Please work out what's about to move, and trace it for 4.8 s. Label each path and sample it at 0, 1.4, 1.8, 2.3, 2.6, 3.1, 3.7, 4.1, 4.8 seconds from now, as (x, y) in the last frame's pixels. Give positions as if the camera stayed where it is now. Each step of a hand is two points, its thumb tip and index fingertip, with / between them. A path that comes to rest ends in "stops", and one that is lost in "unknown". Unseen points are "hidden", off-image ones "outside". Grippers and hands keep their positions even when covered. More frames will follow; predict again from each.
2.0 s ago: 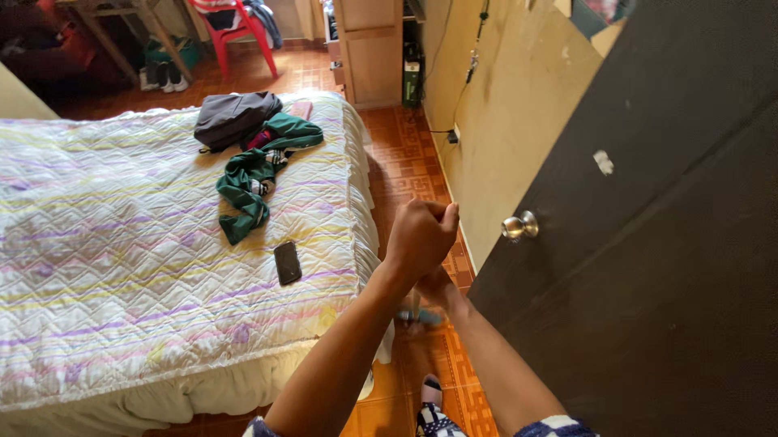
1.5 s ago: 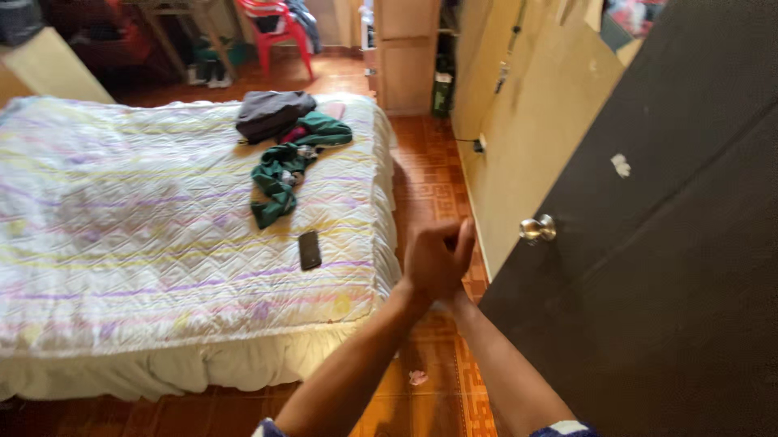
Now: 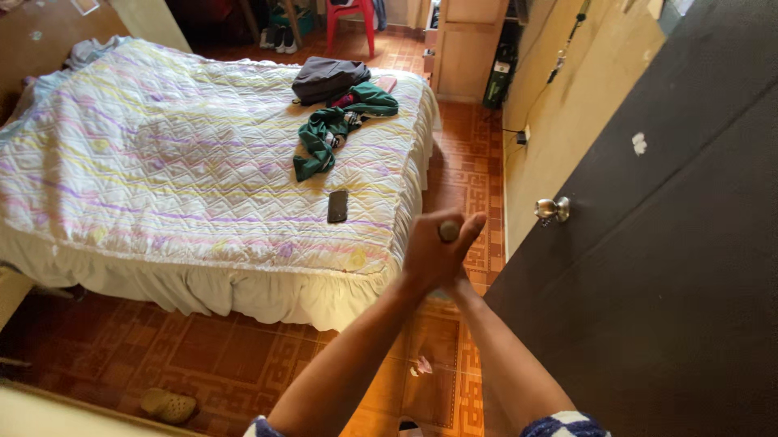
wooden-handled broom: (447, 233) (384, 418) outside outside outside outside outside outside outside
crumpled pink paper scrap: (422, 365) (422, 365) (422, 365) (422, 365) (422, 365) outside outside outside outside
left hand: (482, 218)/(461, 242) outside outside outside outside outside outside outside outside
right hand: (423, 261)/(420, 251) (384, 371)/(376, 359) outside/(349, 414) outside outside outside outside outside outside

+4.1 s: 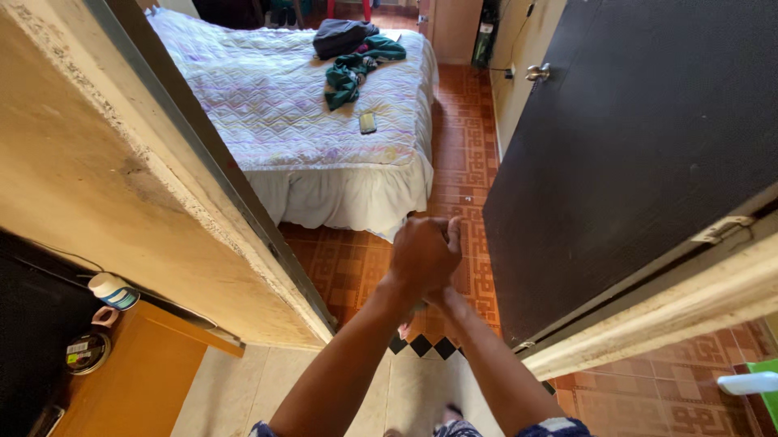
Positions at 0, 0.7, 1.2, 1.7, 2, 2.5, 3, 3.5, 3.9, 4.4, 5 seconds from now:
wooden-handled broom: (412, 311) (436, 263) (431, 325) (422, 309) (431, 377) (373, 359) (337, 405) (308, 428) (324, 407) (309, 410) (409, 315)
crumpled pink paper scrap: (404, 329) (404, 329) (415, 381) (422, 431) (422, 431) (422, 431) (422, 431) outside outside outside hidden
left hand: (459, 218)/(453, 241) (466, 250)/(458, 280) (466, 252)/(448, 284) (460, 296)/(447, 326) (451, 308)/(433, 338) (370, 327)/(369, 356) (303, 346)/(294, 396) (273, 345)/(280, 388) (276, 354)/(278, 399) (301, 313)/(289, 361) (446, 231)/(429, 256)
right hand: (398, 264)/(397, 243) (433, 285)/(434, 277) (399, 313)/(404, 312) (399, 326)/(393, 309) (393, 357)/(401, 360) (355, 344)/(353, 335) (313, 391)/(324, 379) (291, 408)/(299, 393) (305, 395)/(313, 382) (290, 391)/(297, 375) (378, 296)/(379, 281)

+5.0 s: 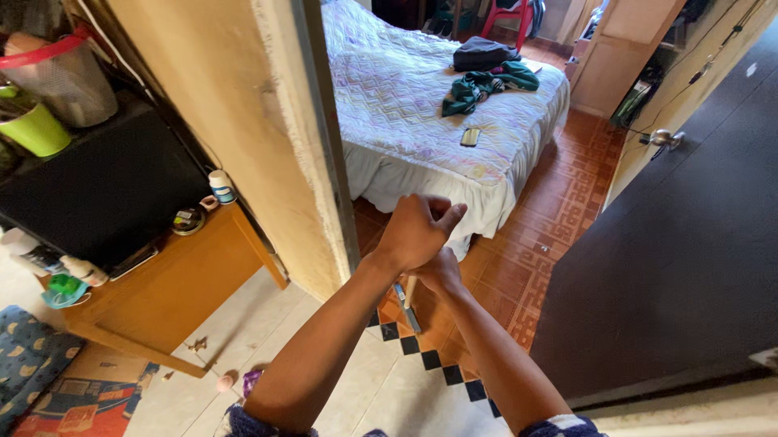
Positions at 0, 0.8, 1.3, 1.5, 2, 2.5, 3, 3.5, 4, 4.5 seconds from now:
wooden-handled broom: (412, 279) (418, 159) (397, 116) (390, 95) (380, 57) (341, 52) (286, 33) (251, 27) (224, 3) outside
left hand: (464, 207)/(443, 227) (462, 75)/(450, 93) (411, 36)/(401, 40) (393, 25)/(383, 22) outside outside outside outside outside outside
right hand: (398, 260)/(405, 250) (408, 163)/(411, 150) (387, 129)/(384, 128) (378, 114)/(376, 110) (367, 87)/(365, 82) (329, 77)/(325, 74) (284, 61)/(280, 59) (249, 49)/(245, 50) (223, 28)/(219, 35) (205, 5)/(202, 15)

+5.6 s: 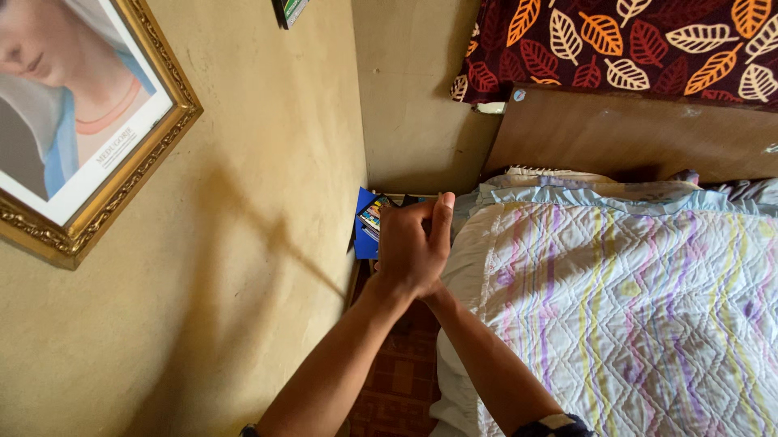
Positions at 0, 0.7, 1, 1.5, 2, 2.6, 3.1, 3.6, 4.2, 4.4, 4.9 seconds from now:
wooden-handled broom: (427, 231) (392, 303) (405, 298) (422, 291) (397, 330) (392, 279) (376, 274) (368, 328) (424, 319) (442, 316) (488, 301)
left hand: (454, 199)/(436, 238) (423, 202)/(413, 238) (420, 243)/(415, 268) (438, 283)/(429, 298) (441, 245)/(424, 266) (411, 277)/(406, 287) (400, 274)/(389, 292) (402, 265)/(393, 286) (462, 276)/(455, 288) (479, 257)/(468, 277) (515, 288)/(503, 311)
right hand: (392, 260)/(386, 254) (380, 272)/(383, 255) (401, 268)/(403, 262) (402, 295)/(402, 286) (380, 307)/(379, 277) (371, 299)/(370, 283) (363, 285)/(360, 274) (366, 303)/(358, 293) (416, 298)/(415, 281) (418, 309)/(417, 292) (465, 296)/(455, 290)

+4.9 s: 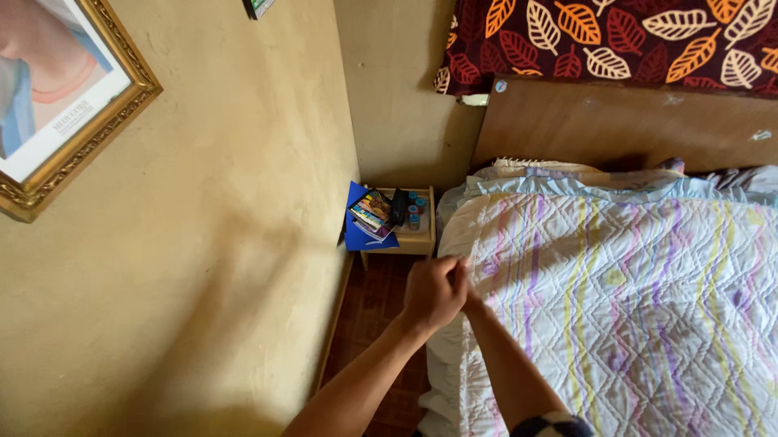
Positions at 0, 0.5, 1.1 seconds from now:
wooden-handled broom: (453, 278) (399, 303) (345, 422)
left hand: (465, 258)/(456, 281) (407, 285)/(403, 315) (348, 392)/(320, 425)
right hand: (438, 278)/(430, 273) (412, 312)/(412, 302) (341, 399)/(354, 390)

